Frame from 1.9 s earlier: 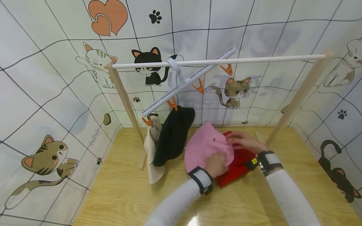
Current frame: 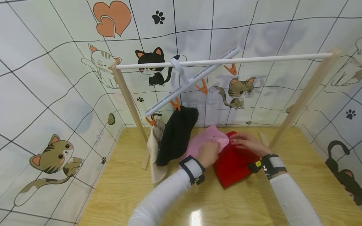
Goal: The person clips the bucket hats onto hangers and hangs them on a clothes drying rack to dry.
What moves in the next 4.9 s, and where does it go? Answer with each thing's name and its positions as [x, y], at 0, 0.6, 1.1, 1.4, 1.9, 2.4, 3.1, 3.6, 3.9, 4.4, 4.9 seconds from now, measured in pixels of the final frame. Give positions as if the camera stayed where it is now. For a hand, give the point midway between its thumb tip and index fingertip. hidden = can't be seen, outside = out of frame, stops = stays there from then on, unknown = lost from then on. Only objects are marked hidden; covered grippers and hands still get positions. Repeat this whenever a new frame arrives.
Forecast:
pink bucket hat: [205, 143] [213, 135] [211, 135] [210, 134] [208, 137] [206, 138] [204, 137] [201, 134] [200, 134] [198, 133] [196, 130]
pale blue hanger with orange clips: [191, 82] [191, 82] [191, 82] [191, 82] [191, 82] [190, 82] [190, 87] [191, 90] stops
left hand: [220, 151] [214, 137] [210, 131] [208, 127] [207, 127] [206, 125] [204, 122] [200, 121] [198, 120] [196, 117] [193, 111]
right hand: [234, 140] [231, 134] [226, 128] [225, 124] [218, 102] [206, 81] [201, 88] [201, 94] stops

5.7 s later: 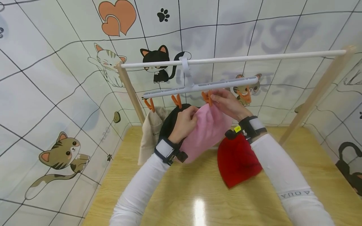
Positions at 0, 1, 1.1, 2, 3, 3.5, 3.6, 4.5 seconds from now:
red bucket hat: [238, 159] [238, 159] [238, 159] [238, 159] [242, 156] [241, 151] [242, 151] [234, 158]
left hand: [200, 113] [203, 114] [203, 114] [215, 119] [247, 169] [263, 182] [263, 182] [253, 182]
right hand: [212, 95] [246, 87] [244, 86] [242, 88] [239, 94] [240, 96] stops

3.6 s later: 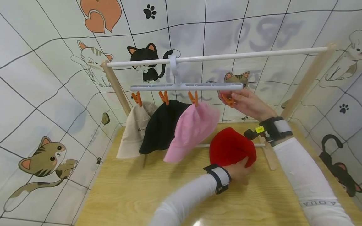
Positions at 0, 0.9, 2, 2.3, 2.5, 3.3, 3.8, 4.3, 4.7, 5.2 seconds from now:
red bucket hat: [232, 148] [225, 155] [216, 152] [212, 148] [217, 146] [220, 141] [225, 140] [226, 134] [226, 131] [225, 130]
left hand: [253, 177] [244, 177] [227, 172] [224, 162] [221, 152] [220, 135] [223, 131] [224, 124] [226, 120] [227, 118]

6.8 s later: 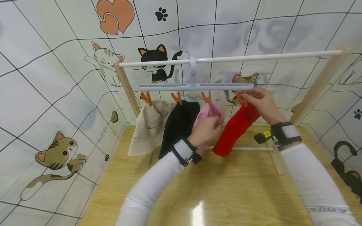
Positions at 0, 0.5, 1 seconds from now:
pale blue hanger with orange clips: [196, 87] [202, 87] [204, 87]
left hand: [224, 127] [221, 129] [213, 128]
right hand: [244, 94] [252, 92] [255, 90]

